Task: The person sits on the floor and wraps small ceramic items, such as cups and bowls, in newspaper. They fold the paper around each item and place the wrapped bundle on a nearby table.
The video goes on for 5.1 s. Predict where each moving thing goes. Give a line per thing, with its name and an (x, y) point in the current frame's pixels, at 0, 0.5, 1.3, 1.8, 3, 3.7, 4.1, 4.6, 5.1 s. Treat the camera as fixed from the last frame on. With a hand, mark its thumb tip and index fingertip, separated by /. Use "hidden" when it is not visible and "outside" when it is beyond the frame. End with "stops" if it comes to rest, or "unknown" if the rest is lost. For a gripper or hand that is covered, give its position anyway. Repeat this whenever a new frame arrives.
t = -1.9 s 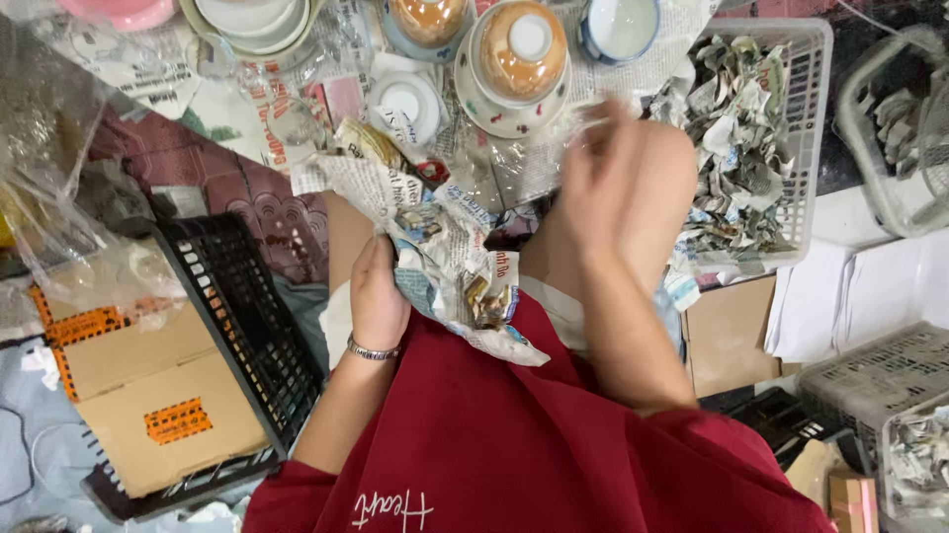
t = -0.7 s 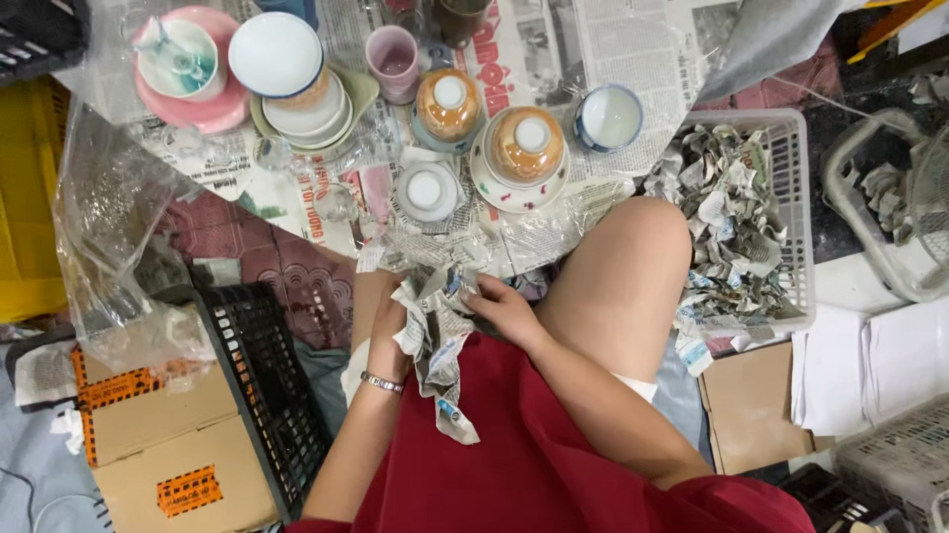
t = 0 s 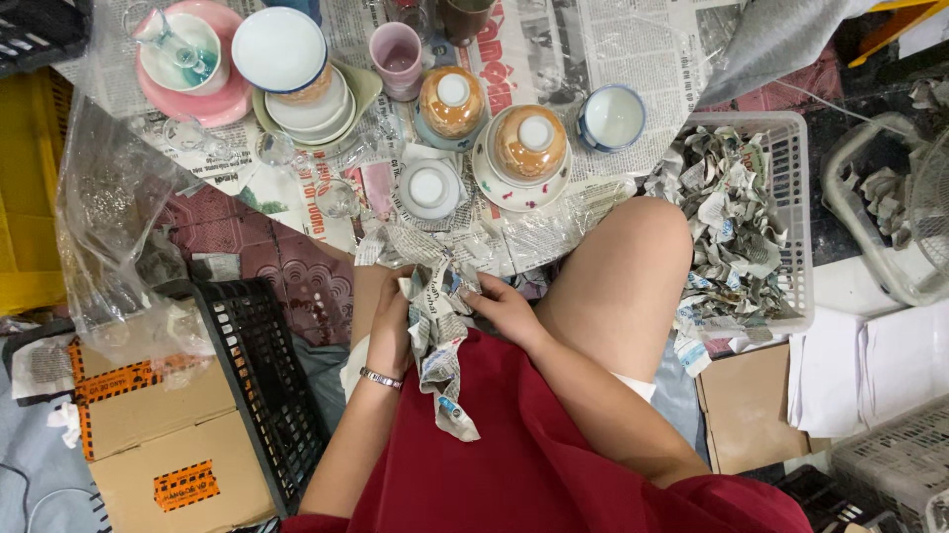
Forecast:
newspaper sheet with blue panel and red masthead: (434, 314) (432, 304) (460, 327) (456, 289) (492, 283) (494, 286) (464, 309) (454, 302) (440, 297)
small white ceramic bowl: (429, 188) (429, 188) (435, 178) (474, 223) (643, 149) (641, 97) (631, 91) stops
small crumpled newspaper scrap: (440, 219) (440, 219) (440, 219) (440, 219) (440, 219) (440, 219) (440, 219) (433, 172) (430, 169)
left hand: (408, 284)/(415, 267) (408, 289)/(409, 262) (437, 293)/(433, 287) (445, 231)/(442, 223) (453, 246)/(450, 230) (452, 245)/(451, 233) (455, 246)/(453, 234) (419, 262)/(420, 244) (431, 267)/(436, 248)
right hand: (466, 297)/(458, 277) (473, 287)/(464, 276) (441, 220)/(437, 157) (466, 264)/(495, 190) (612, 172)/(672, 118) (604, 131)/(673, 73) (483, 238)/(462, 247) (456, 248)/(427, 179) (458, 219)/(427, 169)

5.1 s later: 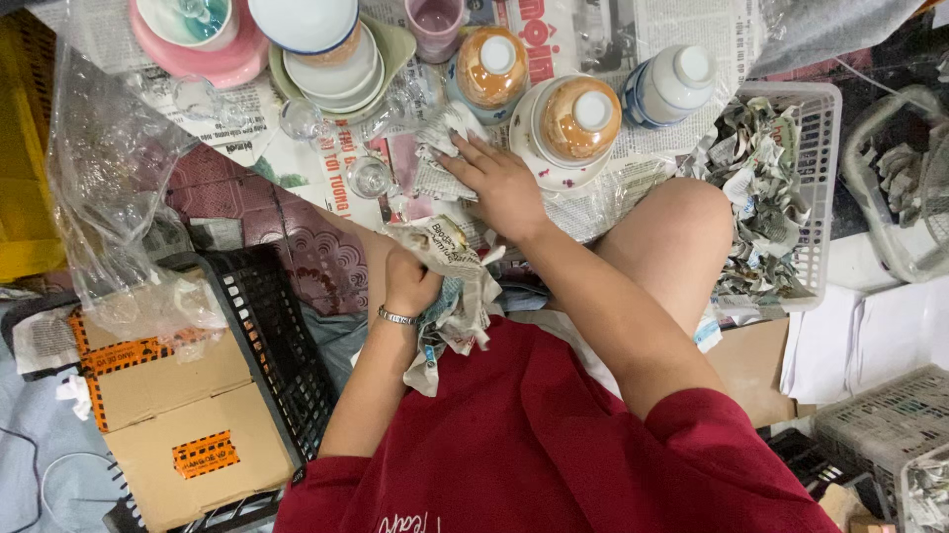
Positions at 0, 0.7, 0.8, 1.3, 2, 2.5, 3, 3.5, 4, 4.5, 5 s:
newspaper sheet with blue panel and red masthead: (452, 289) (456, 291) (457, 294) (447, 279) (467, 291) (533, 247) (453, 414) (469, 275) (451, 278) (458, 272) (489, 262)
small crumpled newspaper scrap: (443, 154) (588, 16) stops
left hand: (442, 258)/(448, 238) (437, 249)/(429, 256) (438, 247)/(439, 243) (402, 268)/(457, 256) (404, 247)/(437, 234) (486, 360)/(446, 253) (468, 297)/(472, 242) (394, 262)/(417, 231) (447, 269)/(387, 237) (414, 300)/(369, 245) (463, 320)/(466, 264)
right hand: (471, 208)/(441, 155) (546, 189)/(566, 124) (501, 267)/(511, 204) (500, 283)/(503, 233) (535, 273)/(530, 267) (626, 242)/(589, 215) (530, 385)/(502, 390) (532, 282)/(522, 278) (510, 266)/(513, 231) (545, 261)/(548, 251) (517, 304)/(509, 263)

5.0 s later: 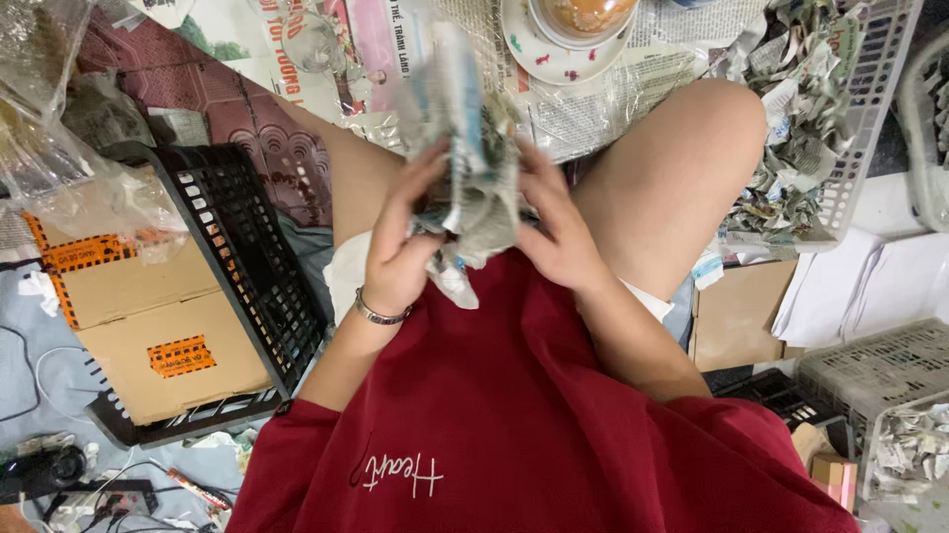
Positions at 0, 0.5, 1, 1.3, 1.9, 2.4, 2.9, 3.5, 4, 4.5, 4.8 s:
newspaper sheet with blue panel and red masthead: (472, 170) (496, 142) (442, 166) (456, 168) (439, 213) (451, 200) (427, 205) (436, 240) (479, 290) (462, 256) (465, 205)
left hand: (437, 237)/(442, 170) (449, 237)/(434, 167) (479, 263)/(528, 213) (510, 289)/(566, 249) (489, 308)/(542, 251) (488, 307)/(543, 250) (531, 290)/(588, 258) (545, 346)/(576, 328) (456, 256)/(453, 126) (453, 210)/(482, 117) (479, 201)/(411, 101)
right hand: (502, 225)/(497, 175) (582, 155)/(576, 132) (568, 153)/(536, 144) (581, 146)/(536, 134) (555, 149)/(538, 135) (586, 133)/(549, 123) (526, 175)/(511, 200) (503, 238)/(497, 232) (537, 231)/(525, 217) (514, 259)/(505, 170) (527, 201)/(517, 171)

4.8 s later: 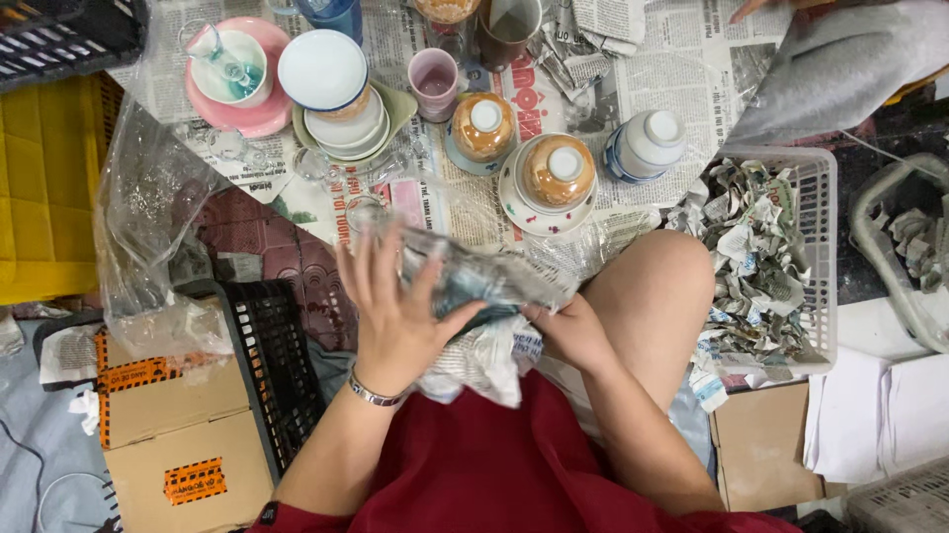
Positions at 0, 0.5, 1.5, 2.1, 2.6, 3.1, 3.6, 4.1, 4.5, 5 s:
newspaper sheet with blue panel and red masthead: (474, 311) (486, 326) (506, 364) (492, 333) (492, 353) (483, 340) (497, 343) (502, 291) (508, 282) (514, 377)
left hand: (484, 305)/(437, 237) (457, 333)/(410, 247) (459, 333)/(443, 274) (462, 349)/(454, 290) (449, 329)/(439, 296) (446, 310)/(435, 304) (445, 315)/(447, 294) (431, 318)/(443, 286) (452, 345)/(447, 278) (445, 389)/(461, 373)
right hand: (525, 309)/(517, 287) (547, 296)/(537, 281) (559, 309)/(546, 285) (558, 298)/(553, 273) (548, 305)/(540, 293) (537, 328)/(538, 297) (550, 326)/(539, 290) (552, 308)/(539, 282) (557, 301)/(558, 260) (615, 378)/(595, 379)

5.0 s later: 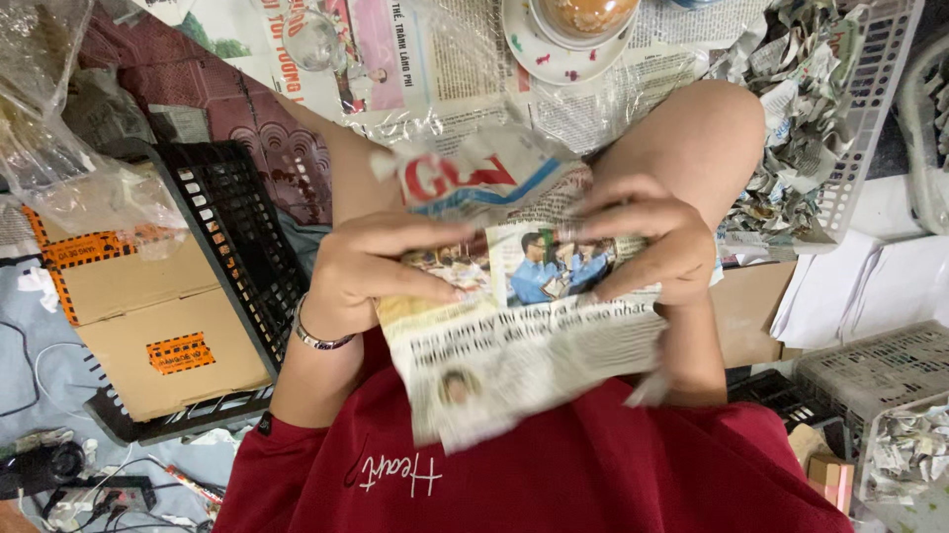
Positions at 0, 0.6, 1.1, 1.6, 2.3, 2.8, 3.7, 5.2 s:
newspaper sheet with blue panel and red masthead: (512, 289) (494, 277) (541, 248) (528, 253) (492, 187) (502, 193) (499, 219) (498, 256)
left hand: (428, 302)/(447, 285) (451, 261)/(446, 209) (424, 226)/(470, 200) (487, 241)/(534, 219) (457, 235)/(463, 195) (427, 191)/(448, 190) (441, 178)/(441, 186) (448, 218)/(458, 217)
right hand: (632, 293)/(606, 291) (570, 227)/(563, 200) (658, 219)/(651, 169) (554, 278)/(550, 180) (529, 202)/(555, 133) (563, 177)/(557, 140) (594, 160)/(566, 151) (562, 229)/(553, 223)

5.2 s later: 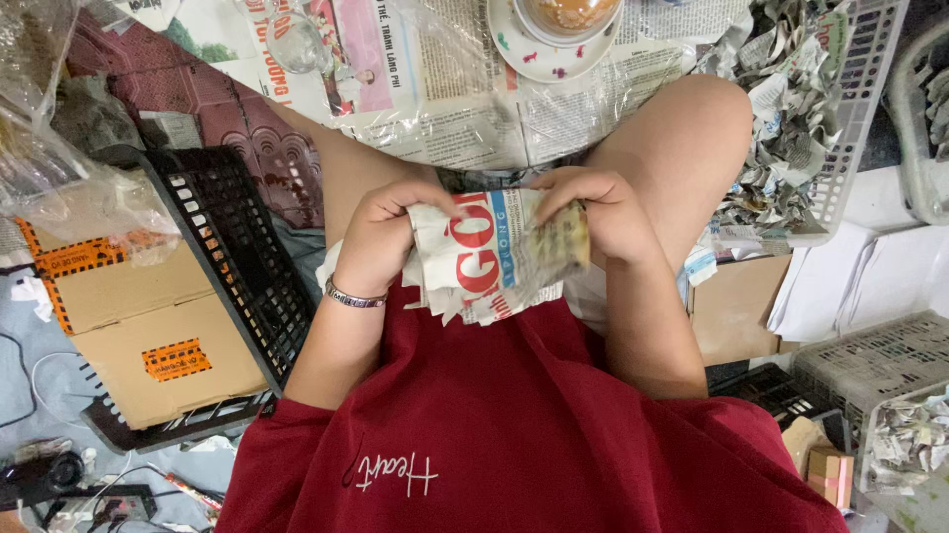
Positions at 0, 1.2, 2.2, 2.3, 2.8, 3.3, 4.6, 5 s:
newspaper sheet with blue panel and red masthead: (492, 252) (494, 219) (488, 215) (491, 214) (482, 229) (495, 184) (506, 189) (491, 170)
left hand: (441, 215)/(451, 213) (434, 220)/(435, 240) (450, 210)/(435, 153) (448, 226)/(437, 160) (437, 188)/(439, 164) (445, 197)/(447, 211) (488, 237)/(483, 192) (471, 215)/(466, 194)
right hand: (557, 223)/(548, 217) (526, 204)/(519, 197) (516, 202)/(505, 198) (522, 201)/(508, 199) (502, 241)/(499, 233) (538, 186)/(524, 159) (510, 180)/(511, 154) (517, 232)/(510, 175)

